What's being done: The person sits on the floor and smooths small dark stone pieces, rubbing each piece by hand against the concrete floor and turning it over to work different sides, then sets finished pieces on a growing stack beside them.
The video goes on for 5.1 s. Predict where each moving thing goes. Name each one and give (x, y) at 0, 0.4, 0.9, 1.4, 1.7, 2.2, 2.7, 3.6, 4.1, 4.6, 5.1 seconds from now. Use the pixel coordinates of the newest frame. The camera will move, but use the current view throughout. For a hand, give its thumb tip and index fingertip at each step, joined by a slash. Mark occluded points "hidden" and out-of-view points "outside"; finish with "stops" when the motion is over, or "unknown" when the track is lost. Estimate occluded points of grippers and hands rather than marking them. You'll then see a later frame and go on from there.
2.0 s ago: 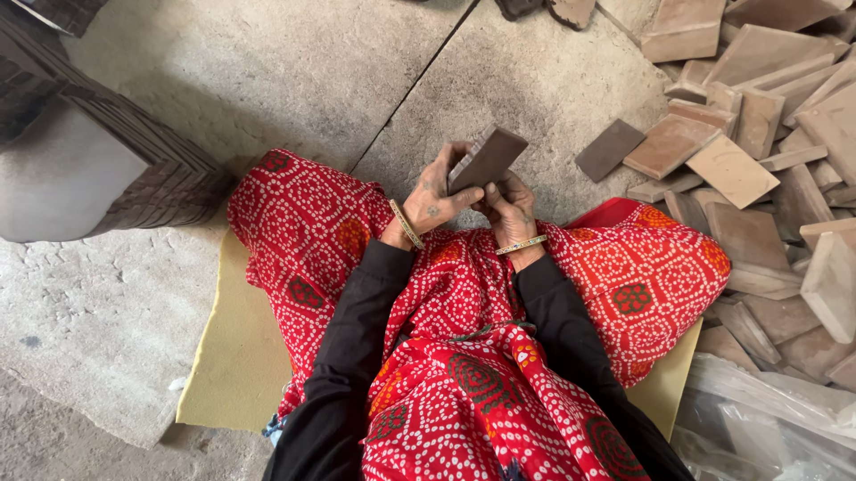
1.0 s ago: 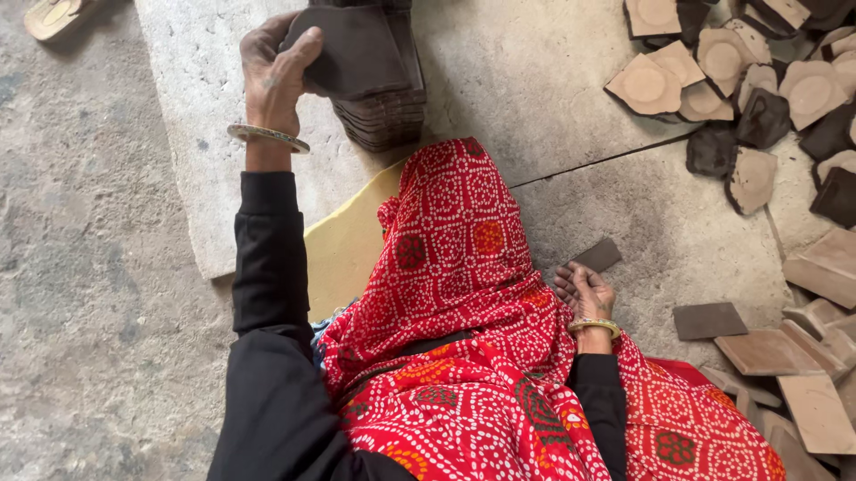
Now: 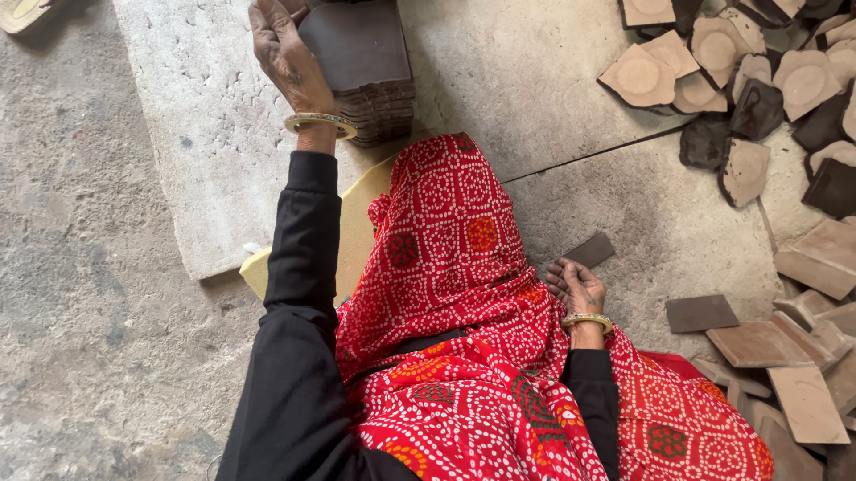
left hand: (268, 4)/outside (246, 22)/outside (360, 98)/(268, 48) (367, 93)/(295, 26) (376, 106)/(275, 35) (374, 99)/(272, 34) (372, 97)/(265, 35) (368, 105)/(298, 29) (364, 108)/(299, 26) (359, 101)/(288, 22) (357, 98)/(274, 26)

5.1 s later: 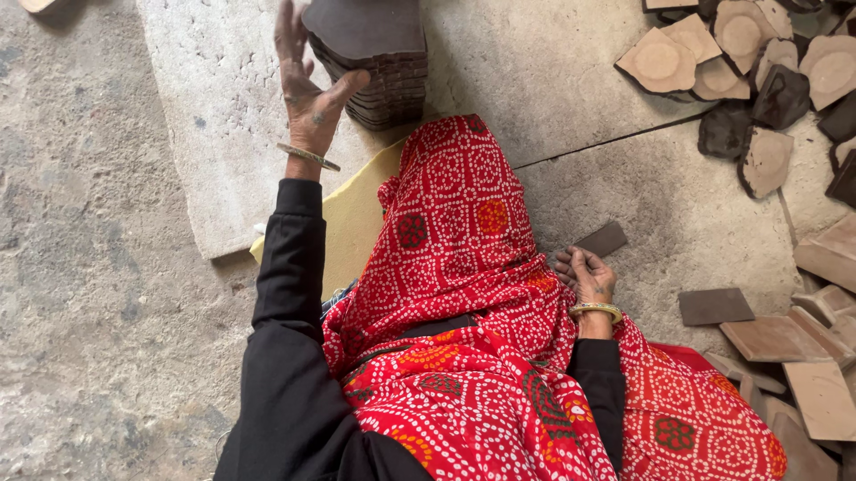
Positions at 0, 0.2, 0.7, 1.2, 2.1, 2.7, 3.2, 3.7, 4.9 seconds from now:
dark arch-shaped stone tile with tan underside: (657, 60) (657, 60) (657, 60) (657, 60) (657, 60) (657, 60) (657, 60) (645, 58) (598, 173)
folded gray sandpaper: (601, 242) (601, 242) (601, 242) (601, 242) (601, 242) (582, 245) (576, 247) (572, 247) (566, 253)
left hand: (369, 81)/(288, 7) (370, 77)/(286, 19) (410, 58)/(404, 34) (374, 66)/outside (426, 93)/(421, 46) (517, 266)/(529, 250) (588, 145)/(602, 95) (609, 84)/(611, 59) (568, 139)/(572, 122)
right hand: (577, 250)/(571, 248) (575, 249)/(569, 248) (569, 248)/(563, 247) (566, 250)/(561, 247) (554, 250)/(551, 247) (546, 246)/(576, 223) (526, 250)/(553, 227) (519, 254)/(541, 231) (537, 252)/(574, 227)

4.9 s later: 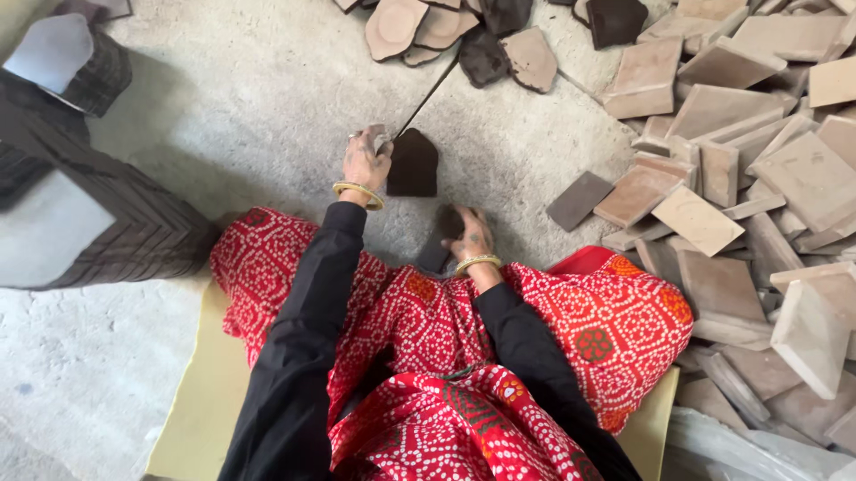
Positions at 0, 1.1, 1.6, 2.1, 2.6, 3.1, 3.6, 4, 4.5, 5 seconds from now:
dark arch-shaped stone tile with tan underside: (411, 164) (416, 161) (432, 162) stops
folded gray sandpaper: (440, 243) (462, 214) (468, 209) (464, 209) (451, 199) (452, 201) (454, 200) (454, 202) (448, 205) (455, 199)
left hand: (390, 139)/(382, 123) (410, 182)/(402, 150) (437, 195)/(442, 202) (448, 180)/(465, 182) (449, 208)/(460, 169) (454, 216)/(464, 178) (445, 200)/(456, 180) (439, 194)/(448, 177) (456, 202)/(445, 177) (455, 211)/(438, 178)
right hand: (443, 240)/(454, 200) (467, 216)/(467, 209) (483, 219)/(488, 212) (462, 226)/(475, 207) (442, 227)/(471, 195) (449, 225)/(470, 194) (483, 210)/(469, 201) (483, 211)/(475, 216) (470, 215)/(466, 222) (478, 209)/(474, 214)

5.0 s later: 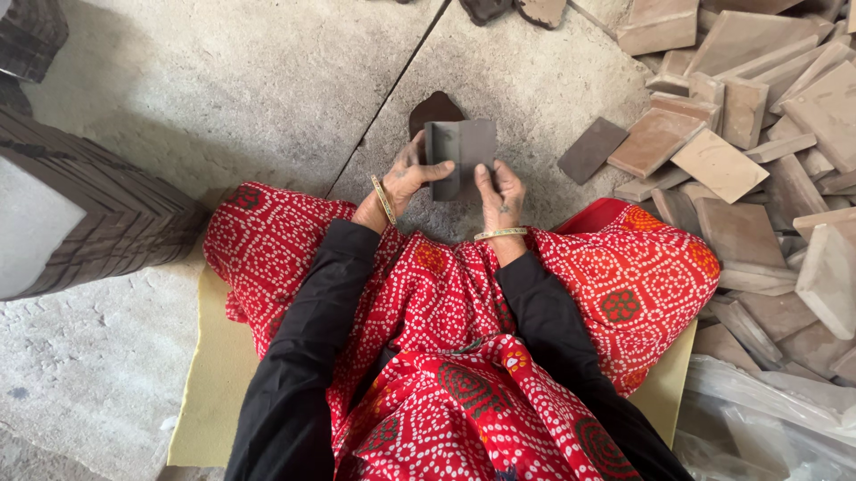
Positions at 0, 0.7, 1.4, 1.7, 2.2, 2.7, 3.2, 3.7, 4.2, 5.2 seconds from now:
folded gray sandpaper: (459, 156) (439, 159) (464, 162) (451, 169) (438, 165) (437, 164) (474, 156) (451, 150) (448, 155) (429, 147)
left hand: (455, 168)/(433, 132) (443, 161)/(447, 150) (439, 151)/(454, 153) (443, 168)/(442, 161) (437, 160)/(434, 139) (424, 156)/(423, 140) (414, 172)/(404, 150) (414, 186)/(402, 151) (420, 188)/(407, 129) (415, 188)/(389, 122)
right hand: (479, 164)/(474, 170) (450, 177)/(458, 140) (470, 169)/(478, 143) (459, 170)/(460, 145) (440, 189)/(444, 148) (451, 181)/(454, 162) (479, 166)/(485, 155) (457, 193)/(446, 156) (441, 191)/(443, 165) (436, 167)/(430, 139)

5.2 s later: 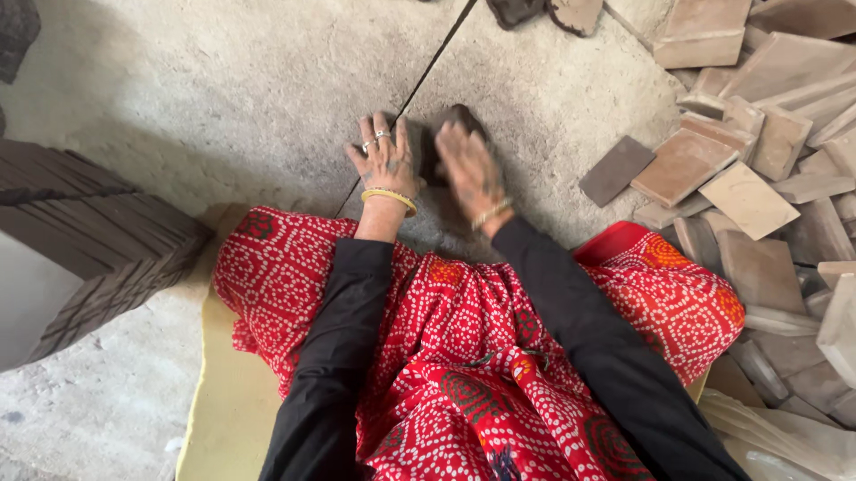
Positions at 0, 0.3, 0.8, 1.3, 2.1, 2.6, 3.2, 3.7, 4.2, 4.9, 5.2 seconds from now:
folded gray sandpaper: (438, 147) (432, 144) (467, 121) (441, 137) (428, 153) (447, 149) (471, 143) (442, 115) (465, 111) (445, 119) (436, 122)
left hand: (421, 186)/(396, 116) (419, 183)/(393, 112) (421, 187)/(396, 114) (416, 183)/(398, 114) (417, 183)/(392, 109) (420, 189)/(392, 113) (424, 191)/(400, 120) (420, 190)/(401, 114) (423, 198)/(417, 132) (432, 198)/(400, 131) (429, 195)/(395, 125)
right hand: (444, 166)/(439, 138) (450, 177)/(428, 150) (455, 162)/(459, 131) (434, 172)/(436, 140) (444, 177)/(425, 153) (442, 168)/(433, 144) (459, 166)/(463, 137) (445, 149)/(439, 122) (449, 153)/(454, 124) (445, 157)/(435, 131) (442, 158)/(428, 133)

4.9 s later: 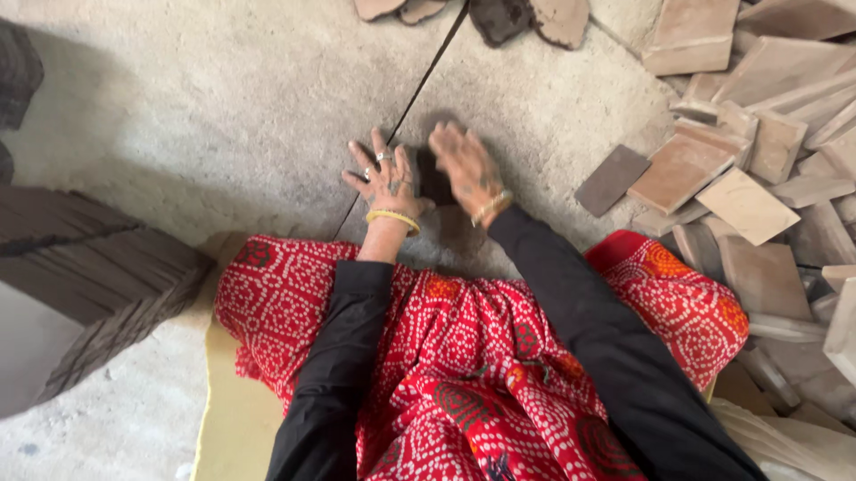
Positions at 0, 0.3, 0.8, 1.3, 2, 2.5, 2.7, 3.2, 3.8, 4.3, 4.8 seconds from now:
folded gray sandpaper: (441, 133) (432, 136) (469, 131) (462, 129) (438, 137) (452, 123) (462, 167) (473, 142) (446, 173) (432, 142) (435, 136)
left hand: (432, 211)/(397, 146) (429, 209)/(392, 142) (429, 211)/(400, 140) (431, 210)/(391, 134) (423, 209)/(385, 132) (424, 209)/(384, 132) (428, 209)/(394, 130) (428, 212)/(420, 142) (417, 192)/(389, 133) (330, 124)/(305, 103) (336, 122)/(323, 108)
right hand: (443, 171)/(431, 146) (439, 172)/(424, 148) (450, 161)/(456, 133) (454, 168)/(455, 137) (443, 171)/(429, 145) (452, 167)/(447, 139) (460, 193)/(457, 164) (466, 189)/(469, 162) (455, 199)/(444, 171) (446, 182)/(424, 160) (453, 174)/(439, 163)

